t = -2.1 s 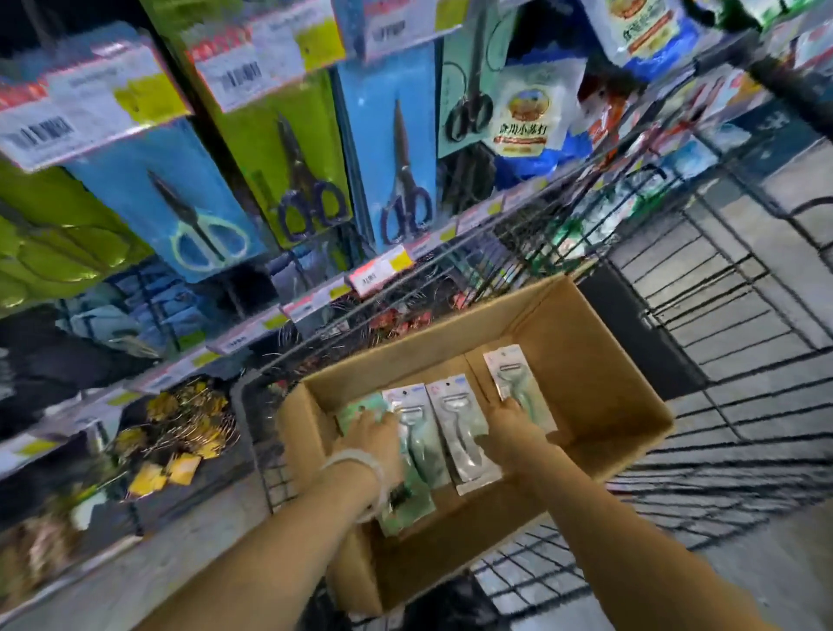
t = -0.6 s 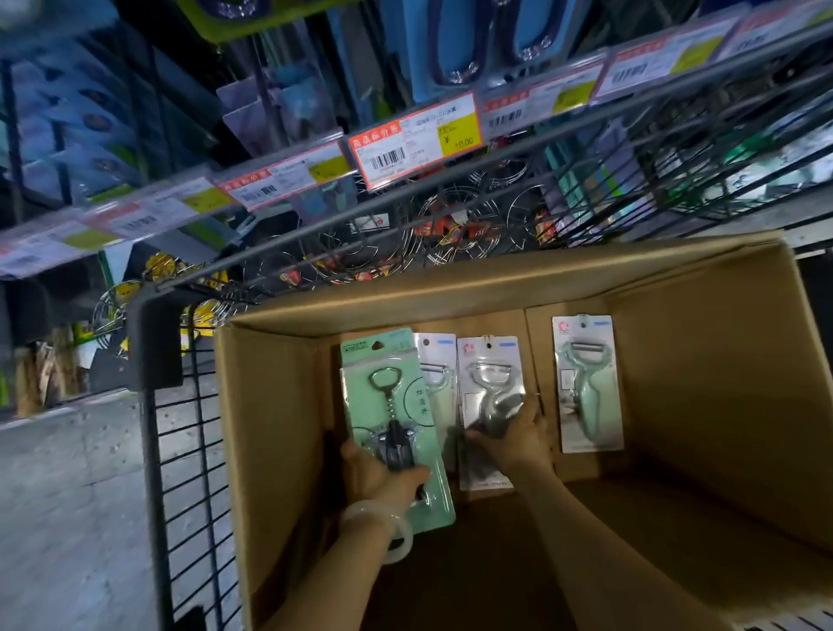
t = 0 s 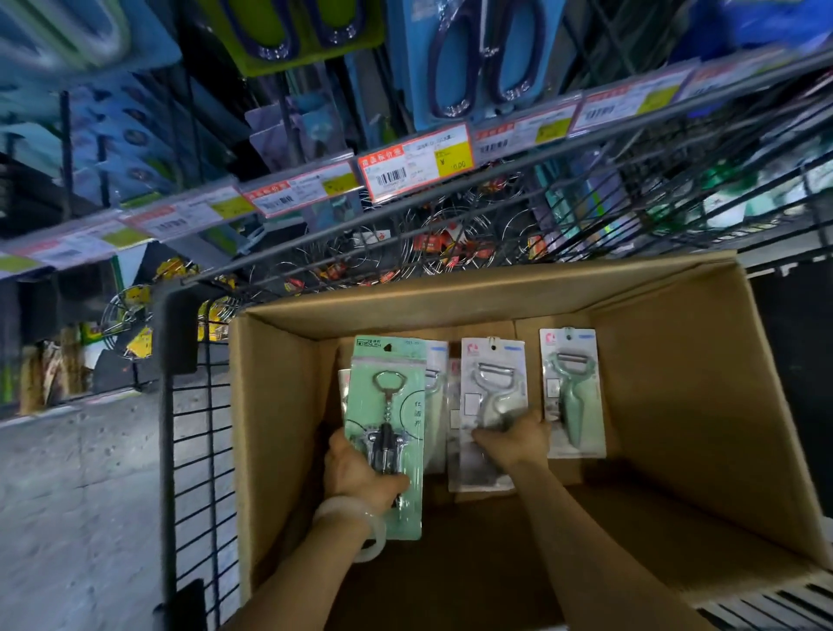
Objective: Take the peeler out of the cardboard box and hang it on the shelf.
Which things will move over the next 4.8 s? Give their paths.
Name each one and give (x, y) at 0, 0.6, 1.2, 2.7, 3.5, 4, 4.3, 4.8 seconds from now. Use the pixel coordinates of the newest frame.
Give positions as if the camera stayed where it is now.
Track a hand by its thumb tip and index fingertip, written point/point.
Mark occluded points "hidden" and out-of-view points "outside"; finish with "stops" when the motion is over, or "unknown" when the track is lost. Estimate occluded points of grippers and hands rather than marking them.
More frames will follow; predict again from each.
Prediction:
corkscrew in green pack: (385, 436) (354, 484) hidden hidden hidden hidden hidden hidden
pale blue peeler in white pack: (493, 412) (504, 459) hidden hidden hidden hidden hidden hidden
left hand: (410, 486)/(356, 431) (391, 560)/(331, 454) unknown
right hand: (472, 431)/(520, 412) (451, 498)/(486, 476) unknown

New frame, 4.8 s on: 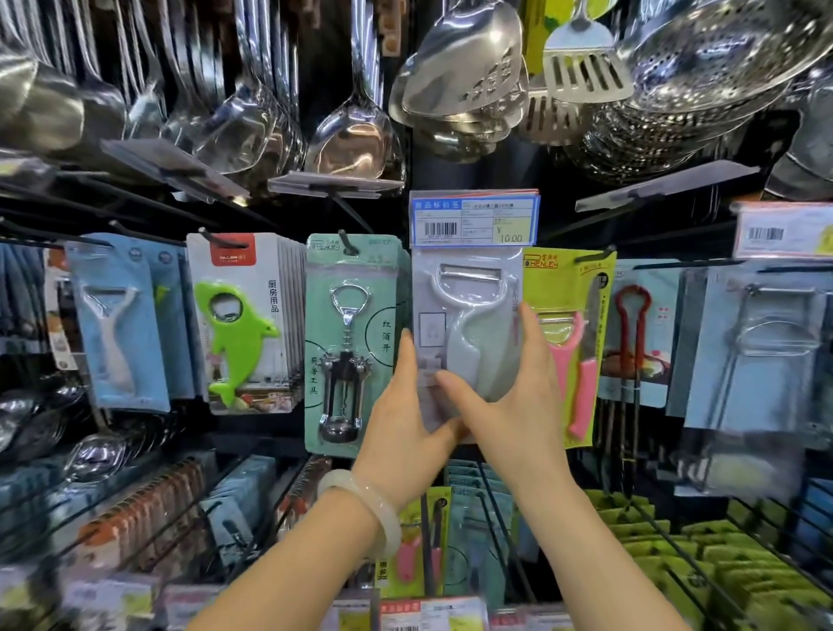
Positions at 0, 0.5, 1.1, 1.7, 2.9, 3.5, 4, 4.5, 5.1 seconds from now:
left hand: (468, 414)/(404, 320) (467, 421)/(407, 327) (467, 415)/(402, 321) (447, 446)/(402, 371) outside outside outside outside outside
right hand: (438, 373)/(521, 293) (437, 375)/(519, 297) (437, 370)/(516, 295) (434, 393)/(490, 328) unknown

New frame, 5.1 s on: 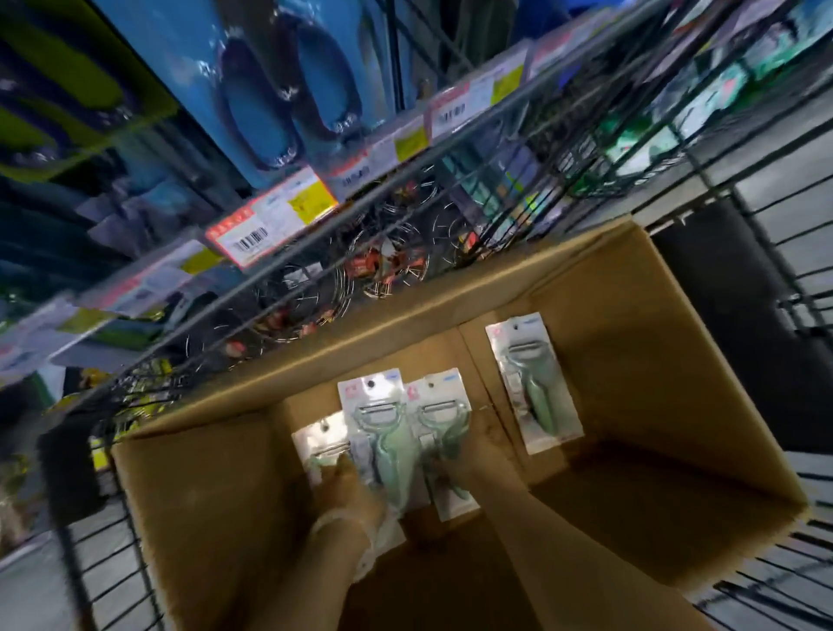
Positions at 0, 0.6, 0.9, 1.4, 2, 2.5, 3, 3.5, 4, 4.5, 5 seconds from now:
green peeler in white pack: (384, 440) (381, 445) (389, 457) (236, 624) hidden hidden hidden hidden hidden hidden hidden
green peeler in white pack: (446, 440) (462, 431) (477, 431) (417, 569) hidden hidden hidden hidden hidden hidden hidden
left hand: (392, 477)/(355, 450) (394, 464)/(343, 447) (403, 485)/(358, 443) outside/(204, 620) unknown
right hand: (427, 460)/(453, 430) (442, 444)/(485, 406) (453, 444)/(490, 413) (380, 578)/(412, 518) unknown

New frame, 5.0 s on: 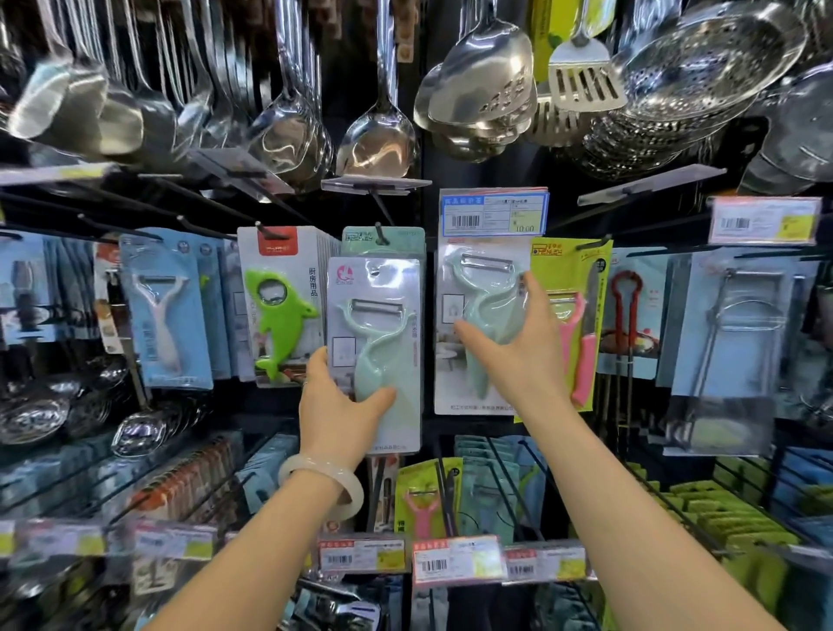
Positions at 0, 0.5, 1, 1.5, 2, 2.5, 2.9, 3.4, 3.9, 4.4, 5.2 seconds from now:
green peeler in white pack: (375, 354) (370, 353) (378, 354) (447, 376) (483, 318) (478, 317) (473, 308) (468, 320) stops
green peeler in white pack: (483, 323) (483, 318) (471, 313) (482, 274) hidden hidden hidden hidden hidden hidden hidden
left hand: (396, 383)/(325, 339) (389, 386)/(323, 340) (393, 385)/(327, 339) (466, 411)/(412, 359) (485, 353)/(446, 300) (479, 362)/(434, 292) (465, 368)/(443, 301) (504, 460)/(489, 414) outside/(746, 620) outside outside
right hand: (456, 319)/(524, 263) (459, 314)/(527, 261) (459, 325)/(508, 280) (449, 384)/(486, 324) (488, 321)/(531, 259) (482, 325)/(515, 274) (476, 329)/(502, 284) (526, 466)/(533, 430) outside outside outside

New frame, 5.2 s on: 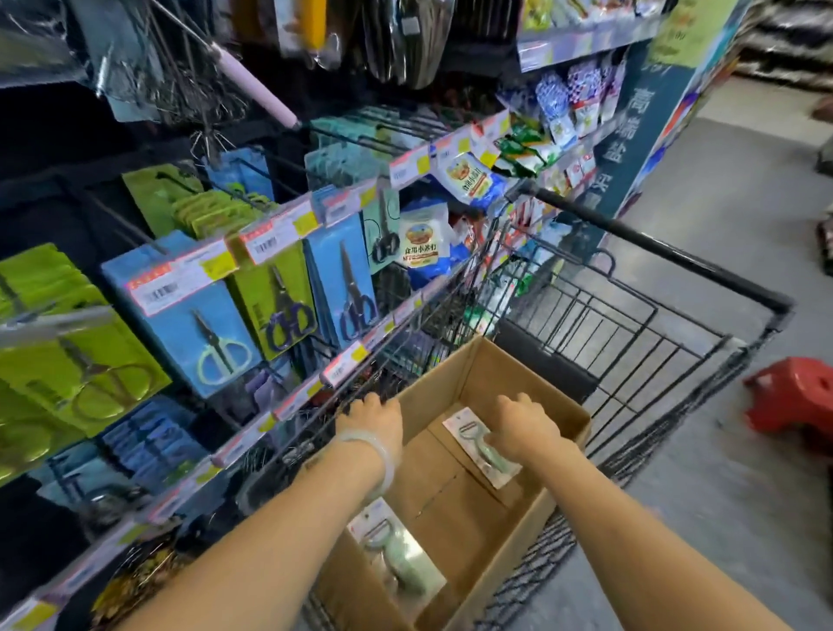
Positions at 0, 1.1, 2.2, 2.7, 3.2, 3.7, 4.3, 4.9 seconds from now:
green peeler in white pack: (397, 557) (407, 506) (395, 548) (416, 487) (415, 470) outside hidden hidden
green peeler in white pack: (483, 446) (479, 431) (457, 475) (449, 462) (444, 437) (338, 567) hidden hidden
left hand: (393, 445)/(385, 404) (427, 516)/(401, 500) (416, 554)/(370, 579) (432, 503)/(400, 506) (430, 484)/(389, 487) outside unknown
right hand: (487, 430)/(494, 408) (483, 445)/(486, 433) (456, 492)/(468, 466) (453, 484)/(456, 455) (446, 471)/(444, 429) outside/(333, 538) unknown

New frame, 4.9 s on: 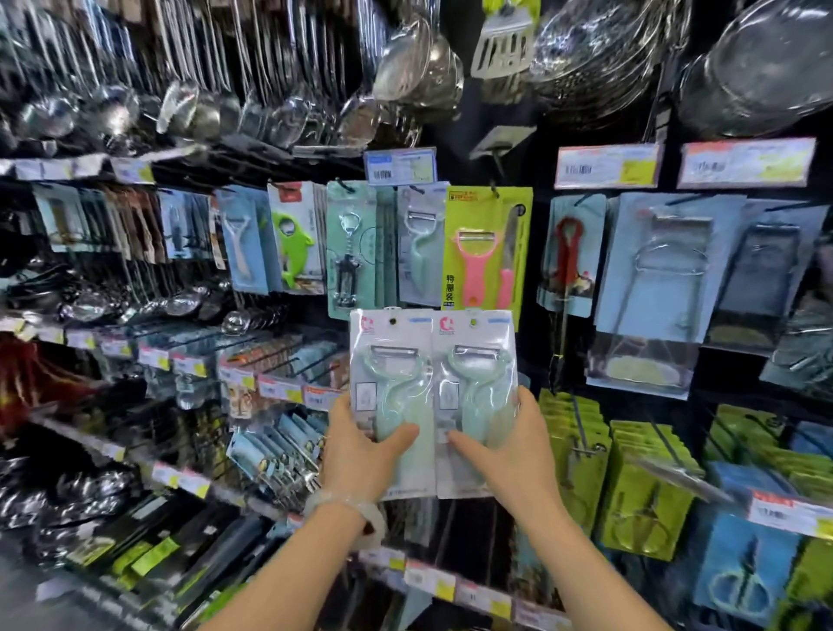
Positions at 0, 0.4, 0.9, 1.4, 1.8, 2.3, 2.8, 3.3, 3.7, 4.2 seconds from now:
green peeler in white pack: (393, 401) (396, 322) (397, 293) (364, 273) (341, 266) (337, 271) (342, 273) (388, 277) (401, 247) (405, 247)
green peeler in white pack: (476, 401) (465, 320) (455, 294) (415, 272) (394, 250) (396, 246) (397, 243) (399, 198) hidden hidden
left hand: (419, 422)/(370, 391) (417, 342)/(378, 317) (412, 308)/(374, 282) (374, 288)/(342, 263) (349, 280)/(320, 256) (346, 283)/(315, 260) (351, 289)/(327, 265) (391, 307)/(381, 273) (402, 270)/(379, 226) (406, 272)/(380, 221)
right hand: (442, 431)/(499, 383) (441, 349)/(488, 307) (429, 318)/(491, 282) (396, 293)/(449, 268) (379, 269)/(442, 225) (382, 261)/(437, 220) (385, 264)/(434, 235) (381, 283)/(421, 244) (397, 249)/(432, 201) (402, 248)/(436, 204)

